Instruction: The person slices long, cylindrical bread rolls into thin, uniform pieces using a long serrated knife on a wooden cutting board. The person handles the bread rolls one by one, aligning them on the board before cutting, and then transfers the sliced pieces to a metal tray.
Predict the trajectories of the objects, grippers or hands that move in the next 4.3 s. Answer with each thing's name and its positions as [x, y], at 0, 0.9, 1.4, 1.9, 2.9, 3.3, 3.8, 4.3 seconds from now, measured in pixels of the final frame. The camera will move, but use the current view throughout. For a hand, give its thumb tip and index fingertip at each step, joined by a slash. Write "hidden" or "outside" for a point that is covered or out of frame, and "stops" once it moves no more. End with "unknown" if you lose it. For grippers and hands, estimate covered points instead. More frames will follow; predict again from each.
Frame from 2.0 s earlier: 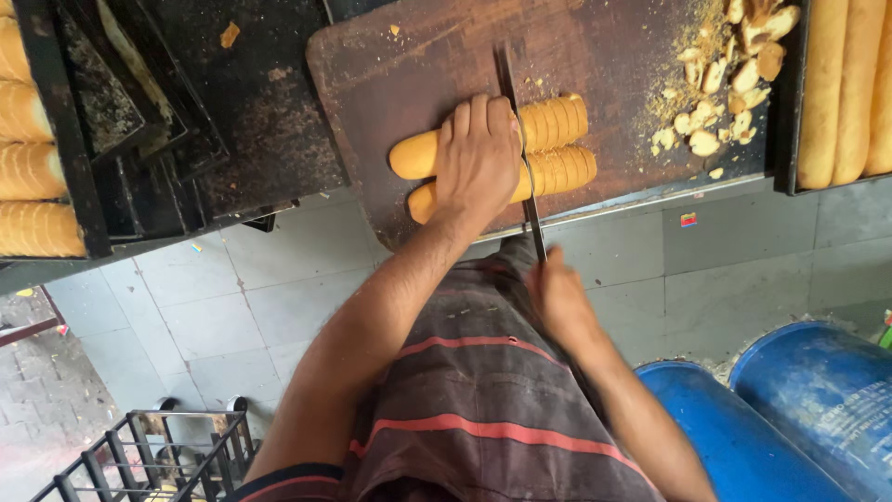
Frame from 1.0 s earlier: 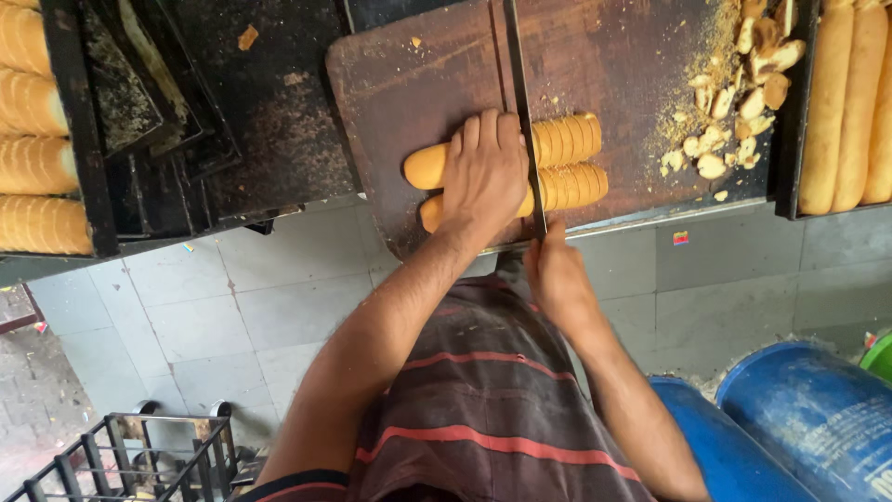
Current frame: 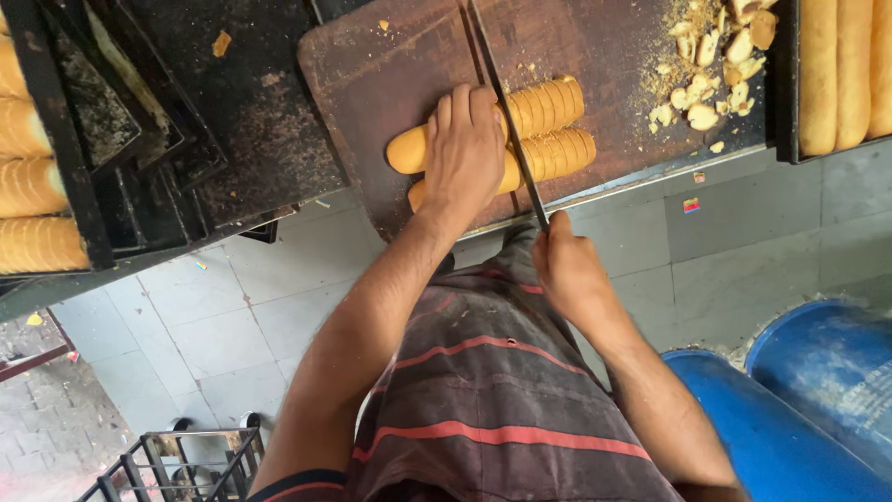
long serrated knife: [509, 123] [501, 114] [497, 118] [500, 114] [514, 144] [502, 125] [504, 141] [495, 112]
left hand: [497, 120]/[492, 98] [496, 122]/[487, 109] [493, 119]/[488, 109] [493, 114]/[488, 100] [496, 121]/[487, 111] stops
right hand: [536, 236]/[553, 232] [519, 225]/[534, 217] [520, 243]/[531, 230] [525, 227]/[541, 218] [532, 262]/[547, 241] [519, 244]/[530, 230] [522, 253]/[540, 246] [515, 229]/[528, 224]

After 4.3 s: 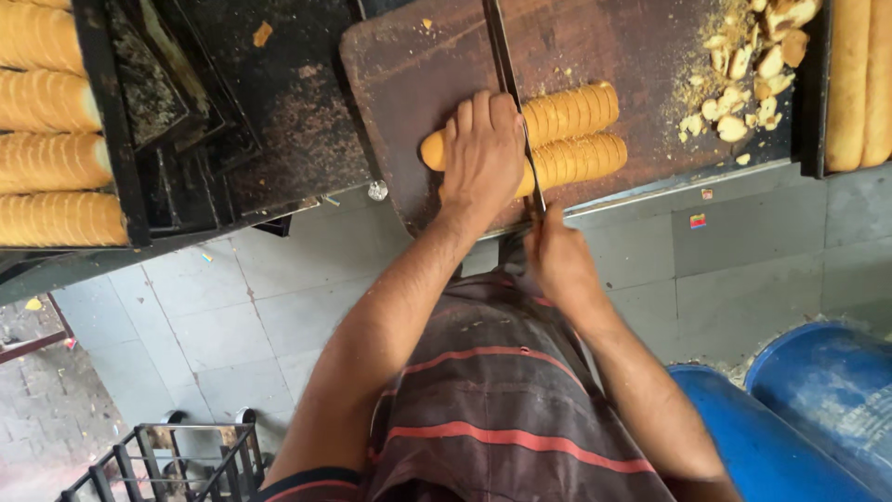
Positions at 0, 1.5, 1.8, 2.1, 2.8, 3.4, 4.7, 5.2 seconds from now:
long serrated knife: [519, 112] [522, 132] [532, 174] [517, 122] [524, 108] [525, 149] [523, 118] [535, 142]
long golden bread roll: [520, 127] [530, 122] [532, 122] [532, 120] [533, 122] [534, 123] [538, 120] [551, 118]
long golden bread roll: [534, 169] [543, 165] [545, 165] [544, 165] [543, 166] [545, 166] [550, 164] [561, 164]
right hand: [533, 228]/[546, 224] [533, 256]/[551, 247] [553, 284]/[566, 277] [531, 244]/[546, 237] [542, 231]/[557, 231] [535, 272]/[553, 263] [540, 231]/[554, 229] [544, 263]/[557, 256]

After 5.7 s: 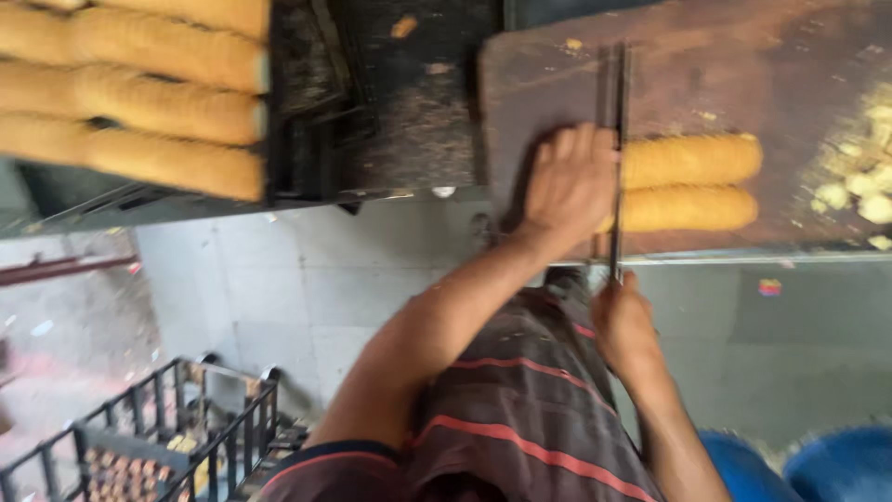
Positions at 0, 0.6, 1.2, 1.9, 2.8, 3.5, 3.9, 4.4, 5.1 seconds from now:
long serrated knife: [619, 167] [588, 155] [598, 163] [591, 200] [585, 229] [588, 178] [584, 160] [576, 163] [581, 170]
long golden bread roll: [655, 162] [630, 165] [632, 160] [629, 161] [632, 159] [639, 163] [639, 164] [643, 162] [647, 164]
long golden bread roll: [656, 209] [630, 210] [633, 207] [628, 207] [632, 207] [637, 210] [638, 212] [642, 209] [646, 211]
left hand: [614, 159]/[606, 152] [592, 156]/[589, 146] [588, 155]/[589, 147] [584, 162]/[582, 148] [584, 158]/[584, 148] [579, 160]/[580, 147] [580, 159]/[581, 145] [579, 161]/[582, 147] [569, 165]/[570, 151]
right hand: [602, 291]/[613, 285] [580, 269]/[591, 260] [594, 277]/[609, 279] [580, 314]/[595, 313] [581, 338]/[596, 335] [582, 300]/[597, 301] [573, 276]/[587, 271] [569, 285]/[581, 273] [577, 287]/[596, 288]

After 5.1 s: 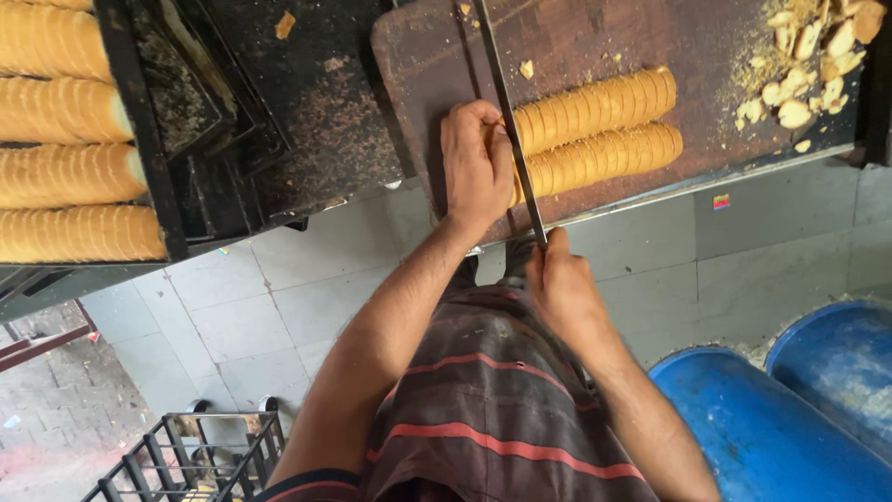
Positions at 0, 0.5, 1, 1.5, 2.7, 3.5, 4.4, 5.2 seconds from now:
long serrated knife: [511, 132] [510, 127] [504, 116] [509, 116] [514, 176] [502, 143] [507, 151] [502, 137]
long golden bread roll: [571, 114] [568, 114] [576, 117] [580, 115] [574, 119] [564, 121] [586, 118] [590, 113]
long golden bread roll: [580, 163] [577, 163] [580, 163] [585, 163] [582, 167] [577, 164] [595, 164] [598, 161]
right hand: [531, 252]/[549, 249] [522, 247]/[535, 239] [519, 241]/[530, 231] [527, 241]/[538, 235] [529, 291]/[543, 280] [524, 263]/[540, 261] [527, 272]/[543, 271] [523, 261]/[537, 256]

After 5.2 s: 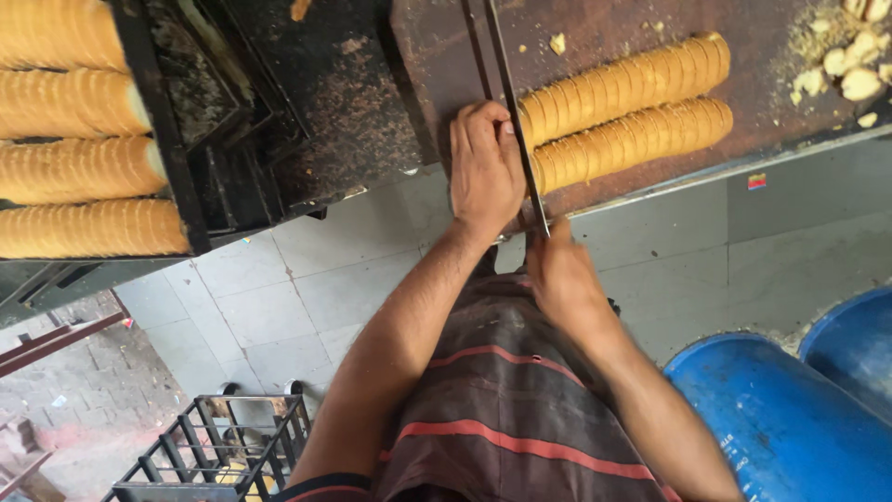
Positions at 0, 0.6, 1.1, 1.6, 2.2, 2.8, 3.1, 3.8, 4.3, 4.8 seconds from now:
long serrated knife: [517, 123] [508, 123] [505, 126] [516, 131] [575, 134] [501, 154] [520, 175] [510, 163] [585, 103] [769, 23]
long golden bread roll: [617, 145] [617, 148] [613, 146] [607, 149] [605, 160] [619, 150] [634, 149] [636, 152] [600, 148] [600, 148]
small bread end piece: hidden hidden hidden hidden [466, 149] [441, 171] [441, 171] hidden hidden hidden
left hand: [505, 127]/[501, 115] [506, 129]/[500, 114] [503, 127]/[498, 113] [499, 125]/[495, 113] [483, 168]/[468, 132] [499, 192]/[498, 184] [501, 192]/[501, 189] [497, 198]/[499, 202] [563, 184]/[567, 171] [520, 195]/[486, 154]
right hand: [538, 251]/[552, 246] [528, 251]/[542, 233] [531, 251]/[548, 246] [535, 254]/[553, 248] [571, 278]/[585, 281] [534, 275]/[551, 274] [540, 303]/[558, 294] [520, 285]/[537, 272] [563, 254]/[570, 244] [760, 156]/[776, 158]

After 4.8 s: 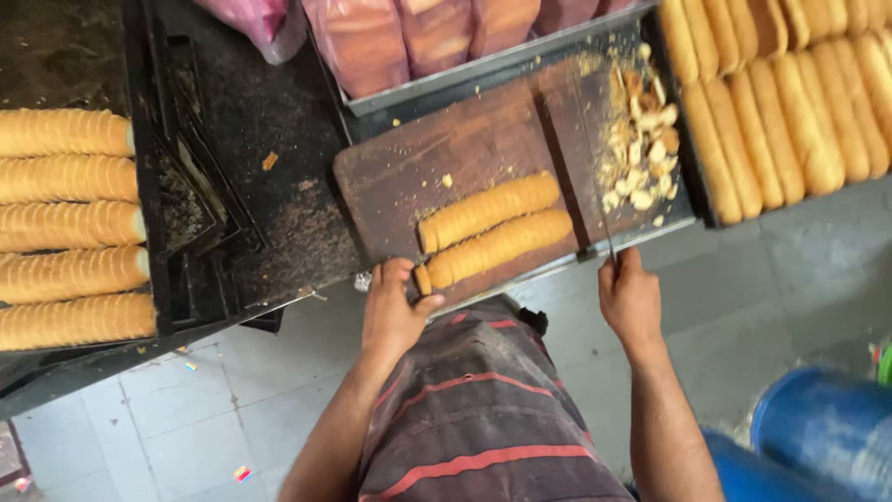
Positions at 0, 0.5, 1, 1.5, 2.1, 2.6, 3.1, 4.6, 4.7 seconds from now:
long serrated knife: [594, 174] [578, 161] [575, 144] [575, 144] [575, 144] [575, 144] [575, 144] [637, 180] [586, 219]
long golden bread roll: [489, 208] [489, 208] [469, 232] [460, 235] [82, 122] [72, 90] [32, 100] hidden hidden
left hand: [440, 296]/[410, 265] [392, 267]/[382, 248] [403, 260]/[389, 241] [430, 260]/[423, 222] [97, 171]/[78, 100] [96, 131]/[83, 81] [92, 157]/[43, 75] [431, 292]/[426, 279] [433, 293]/[427, 282]
right hand: [609, 259]/[620, 260] [617, 240]/[637, 222] [520, 228]/[525, 192] [513, 237]/[498, 196] [231, 135]/[183, 75] [179, 116]/[157, 67] [144, 114]/[128, 71] [629, 284]/[635, 288] [582, 336]/[575, 326]

